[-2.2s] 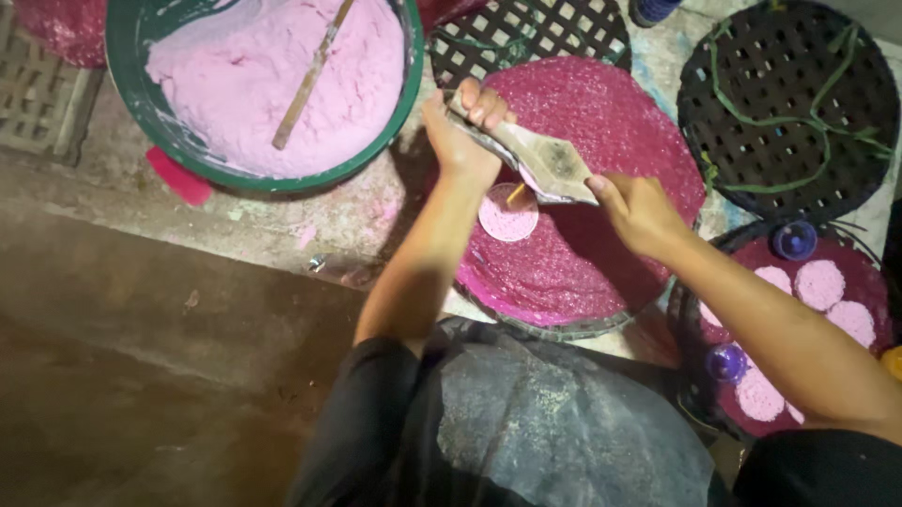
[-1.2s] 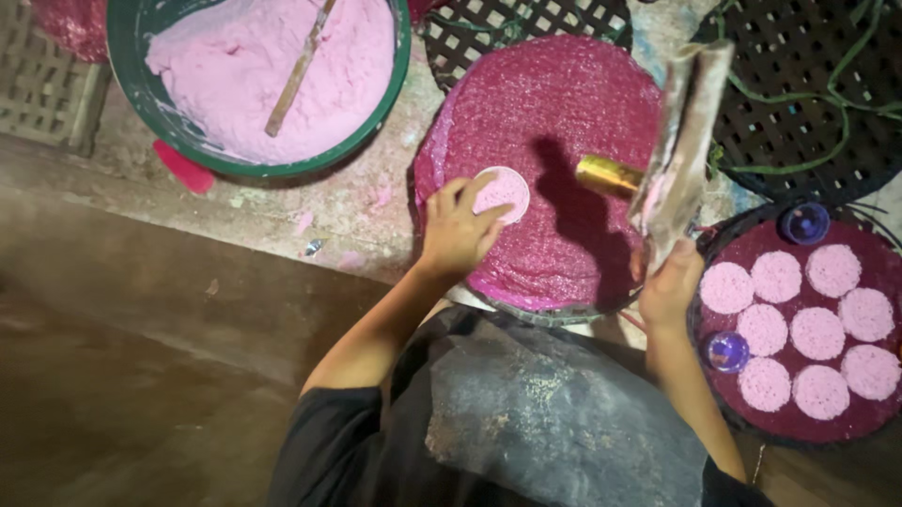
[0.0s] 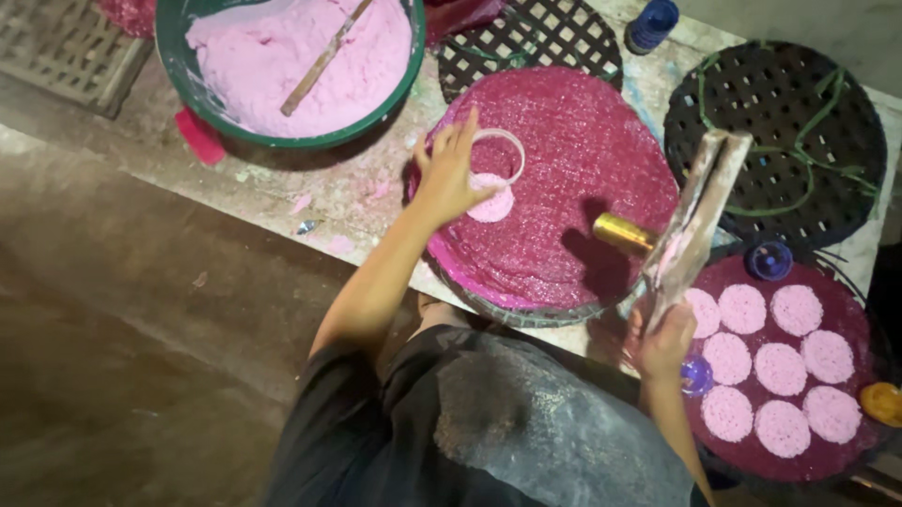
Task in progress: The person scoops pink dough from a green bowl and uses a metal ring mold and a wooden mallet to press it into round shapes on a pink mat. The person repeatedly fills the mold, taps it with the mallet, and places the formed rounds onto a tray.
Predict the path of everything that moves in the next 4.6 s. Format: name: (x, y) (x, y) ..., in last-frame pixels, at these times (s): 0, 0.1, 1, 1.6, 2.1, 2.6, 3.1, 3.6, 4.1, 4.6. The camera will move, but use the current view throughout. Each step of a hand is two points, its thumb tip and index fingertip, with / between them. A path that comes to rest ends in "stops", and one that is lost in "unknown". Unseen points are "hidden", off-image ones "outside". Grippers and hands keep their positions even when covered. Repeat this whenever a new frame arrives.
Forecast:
wooden dough press with brass nozzle: (679, 246) (671, 234) (182, 241) (203, 32) (162, 4) (163, 3) (180, 9) (218, 31) outside (207, 15)
ring mold: (495, 158) (479, 135) stops
long dough spatula: (326, 56) (326, 56) (326, 56) (326, 56) (358, 36) (256, 72) (291, 25) (202, 2) outside outside
left hand: (504, 195)/(472, 107) (533, 187)/(507, 78) (163, 242)/(203, 206) (211, 85)/(226, 93) (197, 30)/(203, 44) (200, 31)/(204, 31) (206, 41)/outside (232, 50)/(229, 14) (190, 3)/outside (218, 28)/outside
right hand: (690, 299)/(643, 307) (667, 285)/(634, 295) (202, 229)/(251, 231) outside (369, 51)/(359, 33) (249, 86)/(250, 73) (298, 23)/(291, 22) (228, 3)/outside outside outside

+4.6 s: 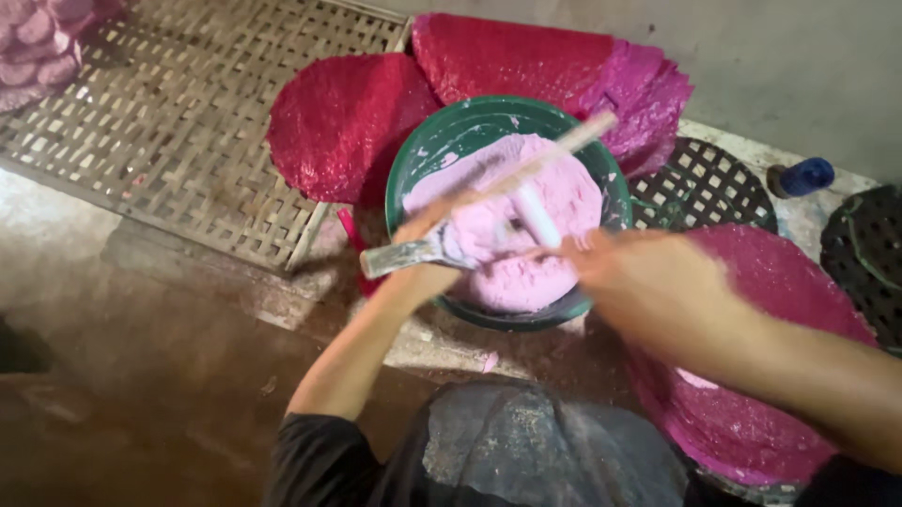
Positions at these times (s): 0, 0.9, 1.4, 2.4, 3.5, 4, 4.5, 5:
wooden dough press with brass nozzle: (471, 223) (453, 189) (455, 165) (530, 353) (896, 467) (855, 416) (738, 416) (725, 331)
long dough spatula: (536, 253) (473, 179) (504, 216) (532, 254) stops
round tray with pink mat: (754, 352) (754, 352) (754, 352) (754, 352) (689, 341) (727, 357) (744, 358) (744, 358)
left hand: (483, 235)/(472, 196) (465, 213)/(450, 173) (470, 184)/(456, 150) (512, 364)/(514, 330) (587, 306)/(582, 283) (654, 374)/(664, 355) (666, 278)/(747, 282) (647, 236)/(663, 235)
right hand: (595, 270)/(566, 239) (527, 241)/(513, 195) (529, 241)/(528, 215) (601, 400)/(591, 350) outside/(808, 479) (800, 506)/(793, 440) (784, 460)/(711, 465) (782, 361)/(740, 404)

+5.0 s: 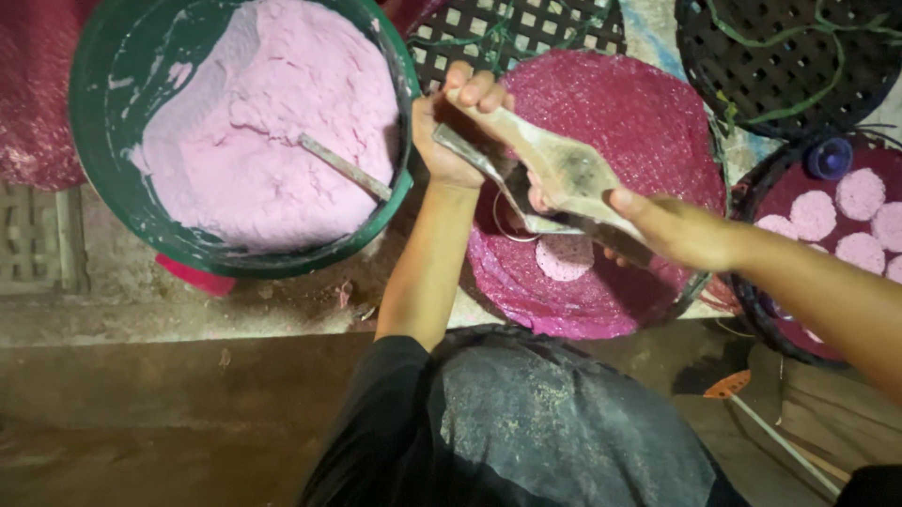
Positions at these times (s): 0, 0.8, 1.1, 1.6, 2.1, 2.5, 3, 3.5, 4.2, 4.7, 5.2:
wooden dough press with brass nozzle: (557, 180) (547, 173) (556, 183) (560, 165) (564, 160) (656, 177) (717, 222) (731, 230) (742, 237) (584, 210) (525, 169)
ring mold: (521, 214) (521, 214) (521, 214) (521, 214) (521, 214) (526, 215) (528, 214) (530, 211) (514, 177) (517, 200) (517, 200)
round tray with pink mat: (592, 193) (592, 193) (592, 193) (592, 193) (592, 193) (592, 193) (592, 193) (592, 193) (598, 208) stops
left hand: (437, 98)/(452, 90) (437, 78)/(455, 81) (456, 102)/(475, 99) (459, 71)/(481, 72) (470, 149)/(488, 141) (521, 244)/(497, 168) (528, 226)/(534, 198) (530, 240)/(502, 152) (496, 212)/(504, 207) (456, 97)/(538, 89) (385, 91)/(422, 114)
right hand: (621, 191)/(601, 244) (592, 201)/(590, 234) (606, 199)/(602, 249) (610, 190)/(608, 227) (617, 200)/(587, 199) (685, 241)/(624, 217) (729, 285)/(676, 247) (738, 292)/(696, 240) (749, 301)/(702, 255) (643, 225)/(616, 265) (573, 178)/(591, 226)

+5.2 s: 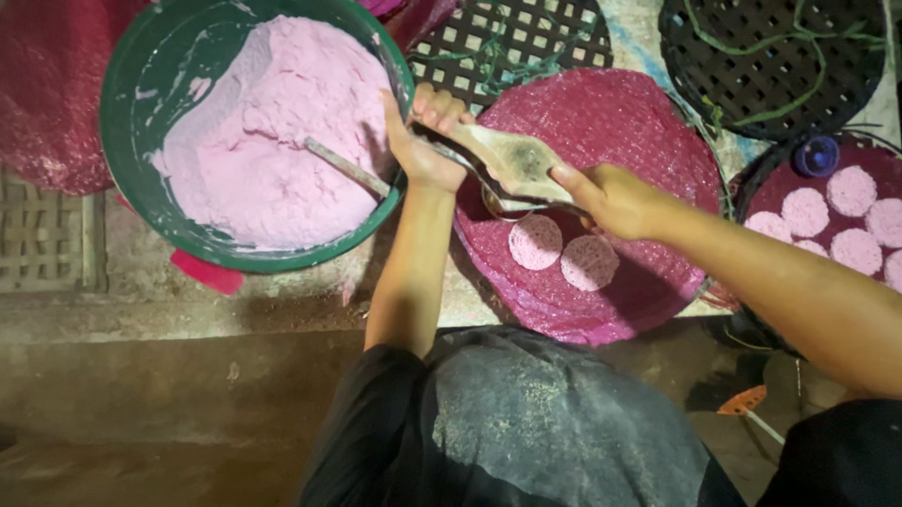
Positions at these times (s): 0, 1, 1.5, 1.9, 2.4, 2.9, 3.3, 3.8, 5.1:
wooden dough press with brass nozzle: (514, 163) (531, 148) (543, 147) (577, 123) (677, 183) (732, 177) (637, 380) (591, 449) (237, 185)
ring mold: (509, 194) (509, 194) (509, 194) (509, 194) (509, 190) (533, 129) stops
long dough spatula: (342, 165) (342, 165) (342, 165) (342, 165) (342, 165) (342, 165) (342, 165) (342, 165) (293, 175)
left hand: (384, 93)/(418, 114) (416, 71)/(445, 92) (435, 80)/(490, 80) (493, 150)/(476, 117) (503, 228)/(504, 138) (574, 182)/(596, 61) (617, 426)/(666, 377) (537, 468)/(556, 431) (260, 192)/(247, 143)
right hand: (559, 170)/(580, 219) (577, 154)/(599, 191) (595, 154)/(603, 195) (618, 150)/(598, 184) (696, 228)/(642, 235) (720, 232)/(682, 236) (696, 416)/(736, 345) (695, 475)/(669, 433) (270, 218)/(250, 198)

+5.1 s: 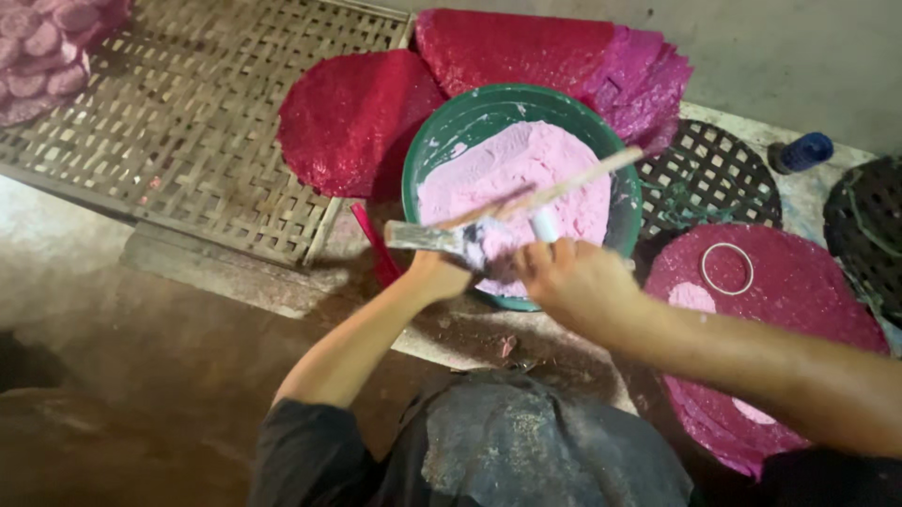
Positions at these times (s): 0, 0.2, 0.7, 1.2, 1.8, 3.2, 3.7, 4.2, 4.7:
wooden dough press with brass nozzle: (479, 232) (448, 204) (440, 162) (472, 166) (477, 212) (662, 385) (777, 389) (885, 432) (873, 401)
long dough spatula: (558, 242) (556, 242) (543, 215) (540, 229) (520, 225) (510, 193) stops
round tray with pink mat: (764, 345) (764, 345) (764, 345) (764, 345) (764, 345) (764, 345) (764, 345) (701, 331) (741, 335)
left hand: (497, 244)/(504, 204) (465, 227)/(466, 206) (462, 206)/(446, 153) (474, 191)/(441, 129) (487, 242)/(479, 180) (633, 400)/(660, 384) (723, 339)/(753, 312) (620, 273)/(606, 254) (643, 351)/(665, 331)
right hand: (542, 270)/(527, 249) (605, 260)/(581, 236) (559, 245)/(551, 216) (558, 237)/(548, 229) (581, 238)/(567, 222) (708, 419)/(734, 391) (778, 497)/(742, 426) outside/(786, 448) (839, 475)/(790, 410)

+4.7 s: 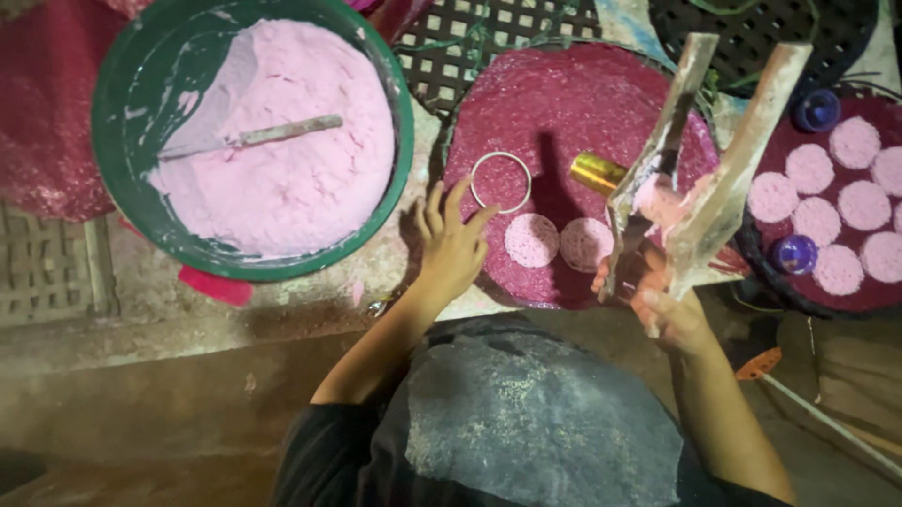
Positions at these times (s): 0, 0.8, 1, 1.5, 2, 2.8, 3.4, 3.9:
wooden dough press with brass nozzle: (674, 208) (559, 165) (524, 157) (537, 148) (521, 163) (535, 143) (729, 172) (742, 200)
ring mold: (500, 183) (500, 183) (500, 183) (500, 183) (500, 183) (500, 183) (510, 143) (498, 155)
left hand: (481, 239)/(494, 210) (435, 95)/(452, 77) (388, 93)/(414, 81) (418, 79)/(445, 76) (417, 90)/(431, 92) (414, 77)/(443, 62) (508, 183)/(499, 91) (479, 193)/(486, 163)
right hand: (648, 297)/(616, 243) (625, 182)/(598, 229) (583, 174)/(576, 222) (585, 167)/(604, 208) (569, 183)/(582, 232) (589, 194)/(568, 196) (769, 241)/(689, 197) (774, 264)/(709, 218)

